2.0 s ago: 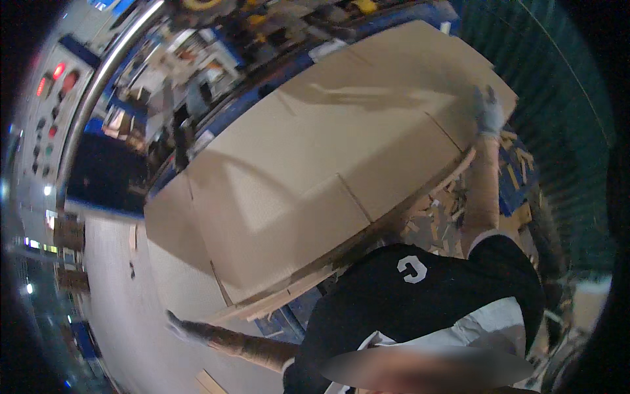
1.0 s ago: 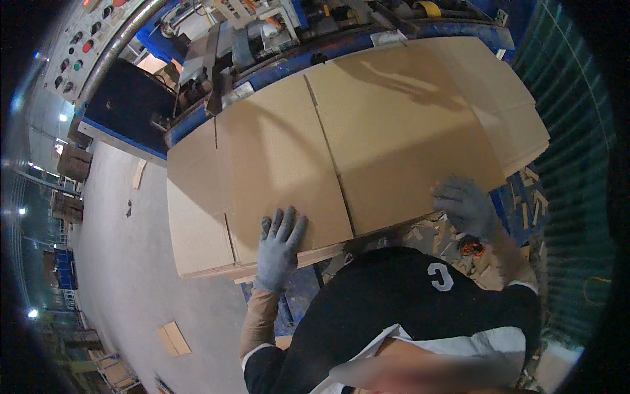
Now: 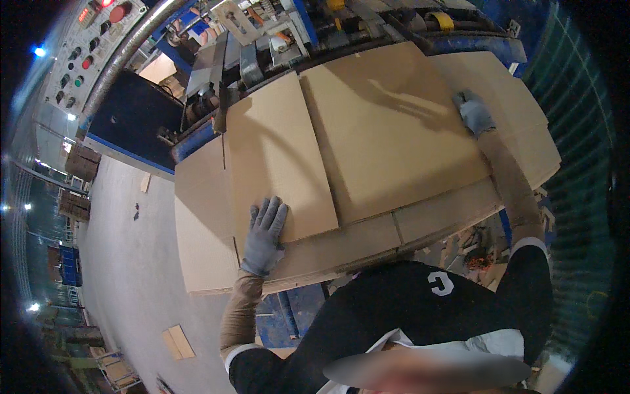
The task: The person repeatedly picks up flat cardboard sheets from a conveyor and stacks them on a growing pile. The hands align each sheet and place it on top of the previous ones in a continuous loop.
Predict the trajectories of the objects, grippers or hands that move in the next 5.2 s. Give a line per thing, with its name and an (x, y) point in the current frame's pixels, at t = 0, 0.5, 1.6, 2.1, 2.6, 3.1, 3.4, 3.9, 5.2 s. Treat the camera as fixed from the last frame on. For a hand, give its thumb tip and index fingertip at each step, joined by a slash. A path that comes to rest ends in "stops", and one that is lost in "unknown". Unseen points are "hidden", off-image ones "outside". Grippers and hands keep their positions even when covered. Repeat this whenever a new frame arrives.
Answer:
flat brown cardboard sheet: (345, 143) (330, 115) hidden hidden hidden hidden hidden hidden hidden
flat brown cardboard sheet: (354, 241) (354, 241) (371, 165) (369, 199) (352, 179) (330, 98) (338, 50) hidden hidden
flat brown cardboard sheet: hidden hidden hidden hidden hidden (374, 185) (374, 185) (388, 165) (346, 149)
left hand: (282, 239)/(283, 205) (269, 204)/(266, 175) (179, 272)/(173, 285) (177, 269)/(178, 260) (289, 262)/(302, 238) (271, 167)/(266, 141) (252, 169)/(218, 158) (193, 260)/(190, 278) (280, 234)/(282, 207)
right hand: (455, 103)/(457, 95) (446, 166)/(442, 127) (545, 145)/(549, 137) (553, 161)/(559, 142) (441, 236)/(429, 223) (404, 142)/(402, 105) (427, 117)/(440, 91) (514, 150)/(531, 148) (434, 200)/(430, 171)

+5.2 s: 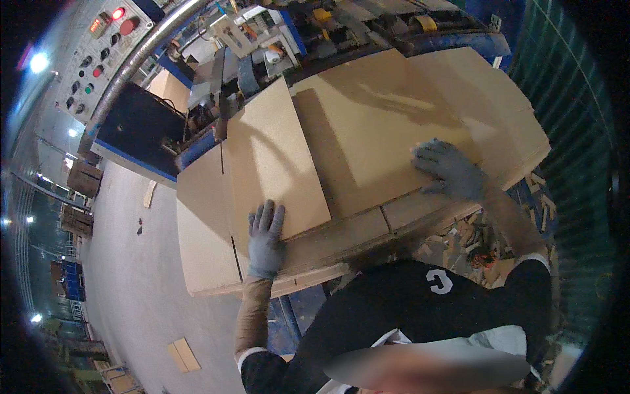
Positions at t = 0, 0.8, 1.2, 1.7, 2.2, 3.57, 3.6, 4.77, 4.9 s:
flat brown cardboard sheet: (335, 143) (326, 40) hidden hidden hidden hidden hidden hidden hidden
flat brown cardboard sheet: (349, 229) (361, 156) (349, 164) (345, 165) (346, 174) hidden hidden hidden hidden
flat brown cardboard sheet: hidden hidden hidden hidden hidden (357, 161) (357, 159) (343, 162) (332, 139)
left hand: (279, 232)/(280, 205) (205, 240)/(187, 248) (187, 263)/(184, 264) (183, 283)/(178, 275) (275, 263)/(277, 240) (197, 258)/(188, 276) (197, 259)/(188, 277) (282, 252)/(289, 225) (277, 226)/(275, 198)
right hand: (425, 189)/(418, 162) (496, 133)/(513, 130) (518, 139)/(528, 132) (546, 91)/(543, 79) (446, 231)/(431, 218) (542, 148)/(543, 151) (545, 144)/(546, 146) (409, 221)/(405, 181) (397, 194)/(394, 155)

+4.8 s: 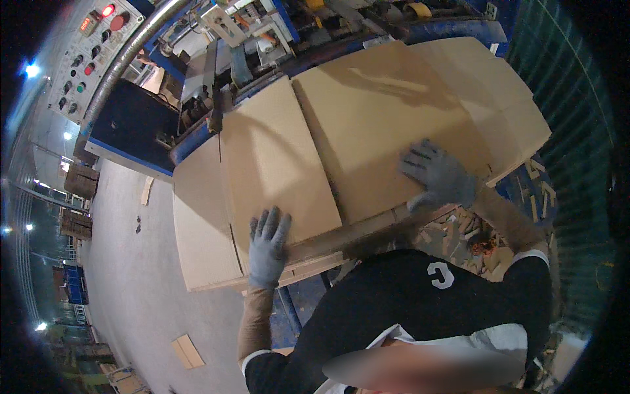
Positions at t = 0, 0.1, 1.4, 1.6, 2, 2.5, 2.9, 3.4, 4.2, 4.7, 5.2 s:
flat brown cardboard sheet: (340, 148) (328, 125) hidden hidden hidden hidden hidden hidden hidden hidden hidden
flat brown cardboard sheet: hidden (347, 210) (346, 150) (351, 152) (334, 141) (340, 182) (346, 158) (343, 152) (301, 64) hidden hidden
flat brown cardboard sheet: hidden hidden hidden hidden (360, 203) (360, 203) (360, 203) (360, 203) (360, 203) (333, 156) (331, 153)
left hand: (280, 242)/(286, 214) (275, 216)/(271, 186) (173, 277)/(175, 273) (169, 266)/(159, 259) (139, 243)/(136, 232) (237, 264)/(226, 248) (297, 245)/(306, 221) (293, 242)/(298, 217) (252, 148)/(224, 134) (211, 258)/(206, 271) (150, 258)/(145, 252)
right hand: (408, 206)/(403, 166) (396, 179)/(391, 140) (540, 116)/(535, 115) (539, 102)/(533, 98) (547, 96)/(538, 87) (482, 199)/(478, 181) (459, 211)/(442, 199) (446, 208)/(433, 188) (407, 100)/(404, 79) (507, 137)/(508, 122) (525, 120)/(528, 115)

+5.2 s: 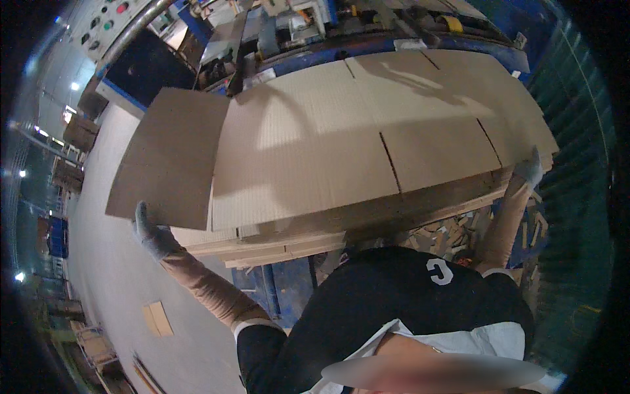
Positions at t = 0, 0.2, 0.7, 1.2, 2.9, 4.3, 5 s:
flat brown cardboard sheet: (349, 133) (361, 137) (355, 145) (340, 84) hidden hidden hidden
flat brown cardboard sheet: hidden hidden hidden (357, 154) (368, 150) (349, 132) (351, 127)
left hand: (142, 209)/(137, 203) (159, 215)/(158, 202) (298, 220)/(311, 197) (290, 140)/(291, 109) (201, 220)/(194, 209) (234, 142)/(230, 142) (259, 146)/(237, 129)
right hand: (534, 145)/(537, 141) (546, 139)/(550, 129) (454, 221)/(443, 204) (417, 134)/(414, 104) (480, 219)/(477, 206) (456, 80)/(452, 73) (445, 87)/(450, 70)

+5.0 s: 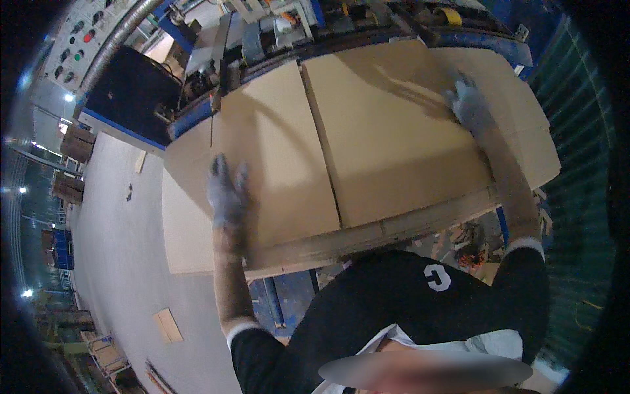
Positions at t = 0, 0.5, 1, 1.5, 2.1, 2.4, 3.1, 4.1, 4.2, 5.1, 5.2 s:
flat brown cardboard sheet: (345, 143) (352, 103) (366, 20) hidden hidden hidden hidden hidden hidden hidden hidden
flat brown cardboard sheet: hidden (354, 194) (354, 194) (357, 152) (356, 177) (352, 166) (334, 54) hidden hidden hidden hidden
flat brown cardboard sheet: hidden hidden hidden hidden hidden hidden (361, 157) (353, 148) (356, 147) (347, 148) (342, 133)
left hand: (248, 169)/(224, 150) (272, 188)/(269, 164) (189, 189)/(177, 182) (180, 246)/(172, 252) (194, 248)/(191, 239) (281, 251)/(293, 229) (252, 121)/(232, 100) (126, 258)/(112, 248) (114, 245)/(105, 239) (278, 237)/(285, 212) (278, 224)/(280, 197)
right hand: (447, 91)/(452, 72) (457, 145)/(457, 114) (498, 129)/(520, 126) (552, 156)/(555, 146) (473, 238)/(469, 223) (437, 233)/(427, 223) (397, 101)/(403, 74) (537, 148)/(545, 150) (548, 147)/(550, 142) (445, 217)/(439, 192) (437, 201)/(433, 170)

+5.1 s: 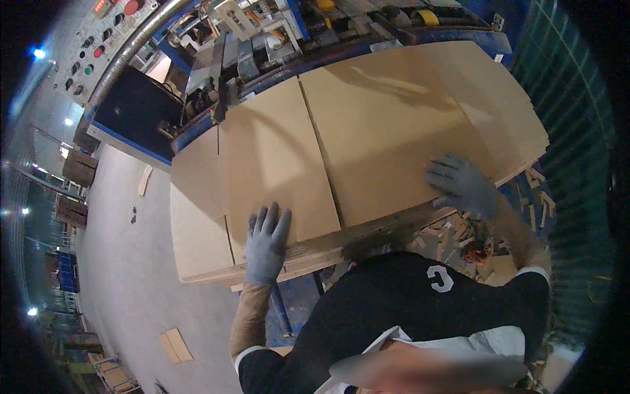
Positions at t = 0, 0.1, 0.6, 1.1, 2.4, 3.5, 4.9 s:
flat brown cardboard sheet: (340, 148) (334, 134) (311, 71) hidden hidden hidden hidden
flat brown cardboard sheet: (355, 215) (355, 215) (355, 215) (353, 142) (350, 152) (322, 91) hidden
left hand: (281, 235)/(286, 210) (280, 223)/(280, 196) (258, 132)/(243, 113) (187, 244)/(181, 262) (180, 261)/(174, 272) (251, 171)/(254, 146) (173, 255)/(172, 244)
right hand: (439, 201)/(430, 178) (429, 187)/(421, 158) (380, 101)/(380, 75) (499, 145)/(519, 145) (542, 54)/(537, 44) (403, 123)/(399, 97) (539, 134)/(542, 120)

